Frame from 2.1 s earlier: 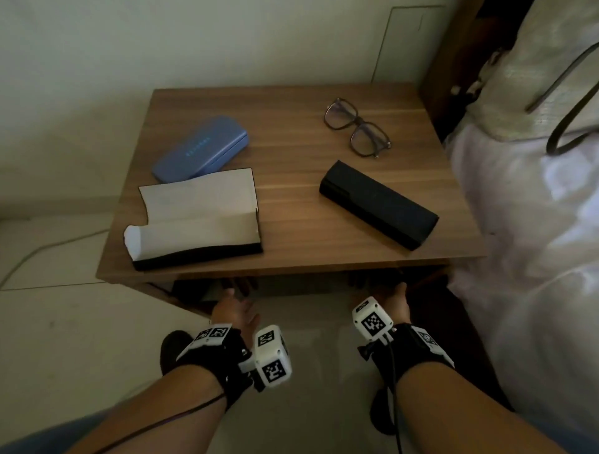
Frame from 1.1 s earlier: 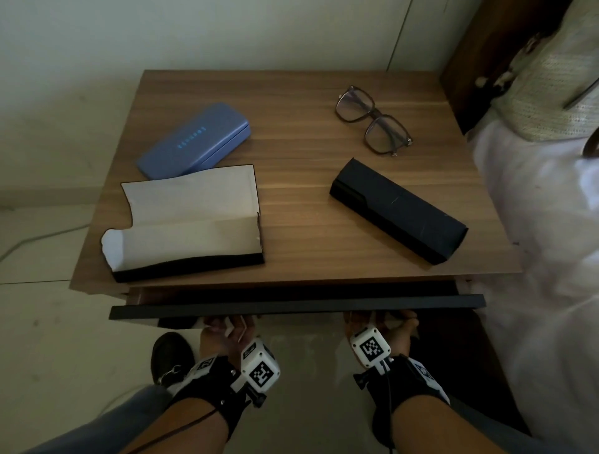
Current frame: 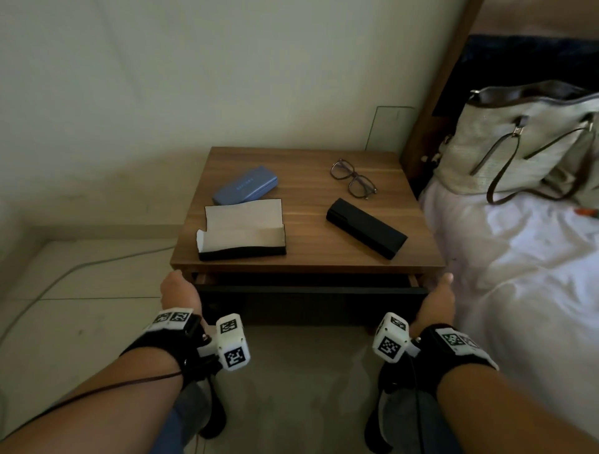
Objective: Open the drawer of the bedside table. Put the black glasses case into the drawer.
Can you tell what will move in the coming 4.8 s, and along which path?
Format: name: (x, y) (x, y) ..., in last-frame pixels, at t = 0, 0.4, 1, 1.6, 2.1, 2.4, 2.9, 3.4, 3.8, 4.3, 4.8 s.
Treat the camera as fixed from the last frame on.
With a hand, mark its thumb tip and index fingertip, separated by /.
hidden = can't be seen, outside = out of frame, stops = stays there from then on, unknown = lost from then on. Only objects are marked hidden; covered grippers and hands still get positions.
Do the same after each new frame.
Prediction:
wooden drawer with black front: (307, 292) (308, 292) (308, 296) (306, 306) (308, 320) stops
black glasses case: (366, 228) (366, 228) (366, 228) (366, 228) (366, 228) (366, 228) (366, 228) (366, 228) (368, 226) (370, 233) (363, 255)
left hand: (173, 287)/(170, 283) (204, 270)/(197, 270) (205, 279)/(194, 277) (234, 281)/(241, 299) (233, 308)/(238, 319) (229, 316)/(237, 327) (261, 281)/(264, 293) (319, 210)/(317, 210) (335, 202)/(328, 201) (336, 207)/(333, 211) (332, 228)/(321, 234)
right hand: (448, 271)/(433, 280) (425, 264)/(411, 272) (406, 271)/(404, 283) (368, 282)/(366, 298) (372, 295)/(367, 322) (378, 307)/(375, 339) (381, 284)/(386, 293) (385, 240)/(414, 231) (377, 252)/(408, 227) (386, 257)/(401, 235) (392, 281)/(395, 260)

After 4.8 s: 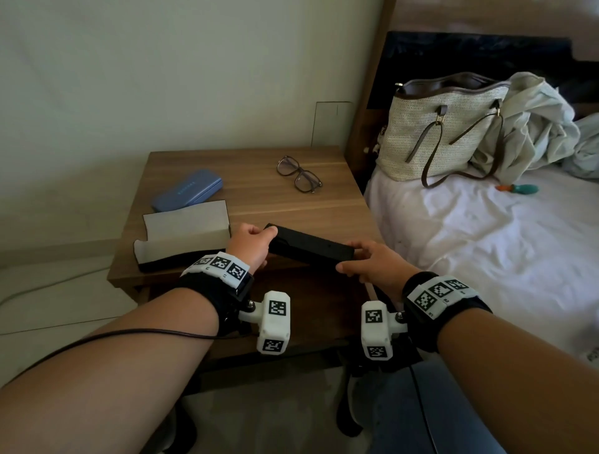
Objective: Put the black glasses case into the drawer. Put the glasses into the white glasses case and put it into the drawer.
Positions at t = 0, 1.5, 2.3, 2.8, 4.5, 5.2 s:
black glasses case: (310, 247) (287, 282) hidden hidden hidden hidden
white-lined folding glasses case: (184, 236) (184, 236) (184, 236) (184, 236) (187, 235) (235, 211)
left hand: (275, 224)/(266, 231) (260, 286)/(256, 287) (259, 283)/(258, 286) (262, 289)/(246, 284) (160, 244)/(157, 250) (222, 219)/(197, 199)
right hand: (336, 269)/(340, 248) (314, 283)/(316, 284) (305, 282)/(306, 282) (299, 283)/(303, 287) (221, 234)/(223, 234) (277, 214)/(275, 213)

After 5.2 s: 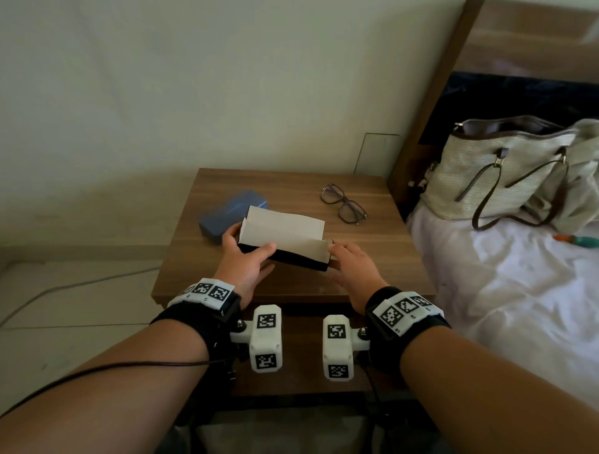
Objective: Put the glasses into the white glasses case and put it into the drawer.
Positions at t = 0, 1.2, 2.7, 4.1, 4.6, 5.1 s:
white-lined folding glasses case: (284, 239) (288, 232) (290, 245) (294, 260) stops
pair of eyeglasses: (343, 203) (343, 203) (338, 230) (295, 257) (295, 264) (292, 267)
left hand: (272, 247)/(249, 224) (282, 234)/(278, 222) (274, 249)/(274, 240) (294, 264)/(299, 251) (288, 266)/(294, 254) (281, 264)/(291, 259)
right hand: (327, 247)/(324, 245) (342, 226)/(367, 211) (339, 226)/(340, 229) (297, 256)/(298, 260) (304, 249)/(303, 255) (327, 239)/(325, 261)

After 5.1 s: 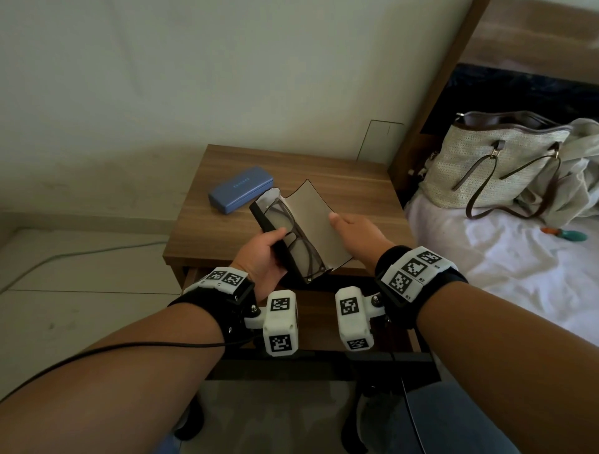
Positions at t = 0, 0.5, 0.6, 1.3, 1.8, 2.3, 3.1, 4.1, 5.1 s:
white-lined folding glasses case: (301, 232) (299, 239) (298, 240) (284, 233) (285, 239) (297, 278) (299, 308) (313, 311) (310, 305)
left hand: (286, 230)/(295, 228) (282, 236)/(288, 235) (283, 236)/(289, 235) (289, 231)/(296, 231) (293, 242)/(299, 240) (274, 257)/(272, 265) (272, 288)/(272, 292) (293, 294)/(287, 300) (295, 287)/(290, 300)
right hand: (330, 209)/(326, 232) (323, 222)/(311, 224) (318, 223)/(305, 220) (281, 260)/(291, 219) (287, 271)/(296, 226) (312, 298)/(305, 262) (336, 304)/(335, 307) (346, 301)/(343, 304) (326, 290)/(325, 298)

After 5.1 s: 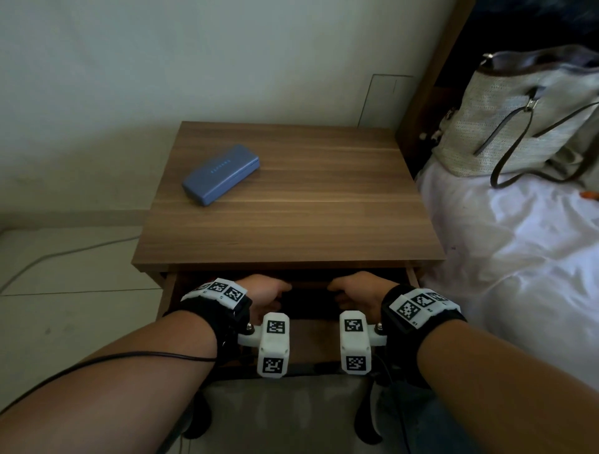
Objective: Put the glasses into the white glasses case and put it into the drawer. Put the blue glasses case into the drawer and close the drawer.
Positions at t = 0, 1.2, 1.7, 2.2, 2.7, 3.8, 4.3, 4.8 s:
blue glasses case: (221, 174) (219, 172) (222, 173) (249, 189) (298, 258) (308, 324) (313, 333) (310, 342)
left hand: (291, 286)/(288, 299) (220, 199)/(184, 178) (221, 201)/(193, 180) (238, 209)/(224, 197) (264, 273)/(263, 253) (281, 304)/(276, 312) (290, 306)/(283, 321) (289, 301)/(283, 317)
right hand: (327, 287)/(328, 295) (273, 194)/(271, 200) (286, 197)/(284, 201) (304, 193)/(304, 200) (338, 234)/(343, 245) (338, 303)/(343, 316) (341, 307)/(347, 320) (342, 314)/(341, 323)

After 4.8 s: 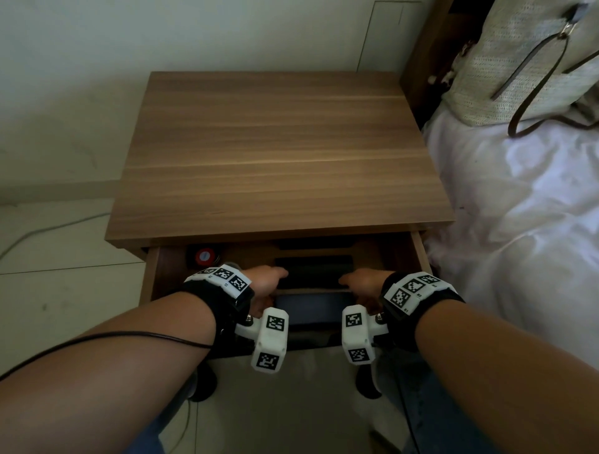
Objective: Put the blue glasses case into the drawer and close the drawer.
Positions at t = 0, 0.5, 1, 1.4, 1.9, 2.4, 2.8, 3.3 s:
wooden drawer with black front: (288, 295) (288, 295) (288, 295) (292, 302) (291, 296) (288, 273) (286, 256) (283, 258)
left hand: (285, 271)/(280, 287) (289, 271)/(280, 288) (276, 275)/(275, 292) (266, 308)/(249, 319) (267, 298)/(259, 320) (267, 261)/(255, 263) (263, 231)/(239, 218) (257, 220)/(236, 208)
right hand: (342, 282)/(341, 292) (342, 275)/(348, 292) (331, 268)/(328, 277) (324, 307)/(333, 328) (330, 303)/(326, 332) (314, 268)/(323, 264) (296, 239)/(327, 209) (309, 216)/(324, 204)

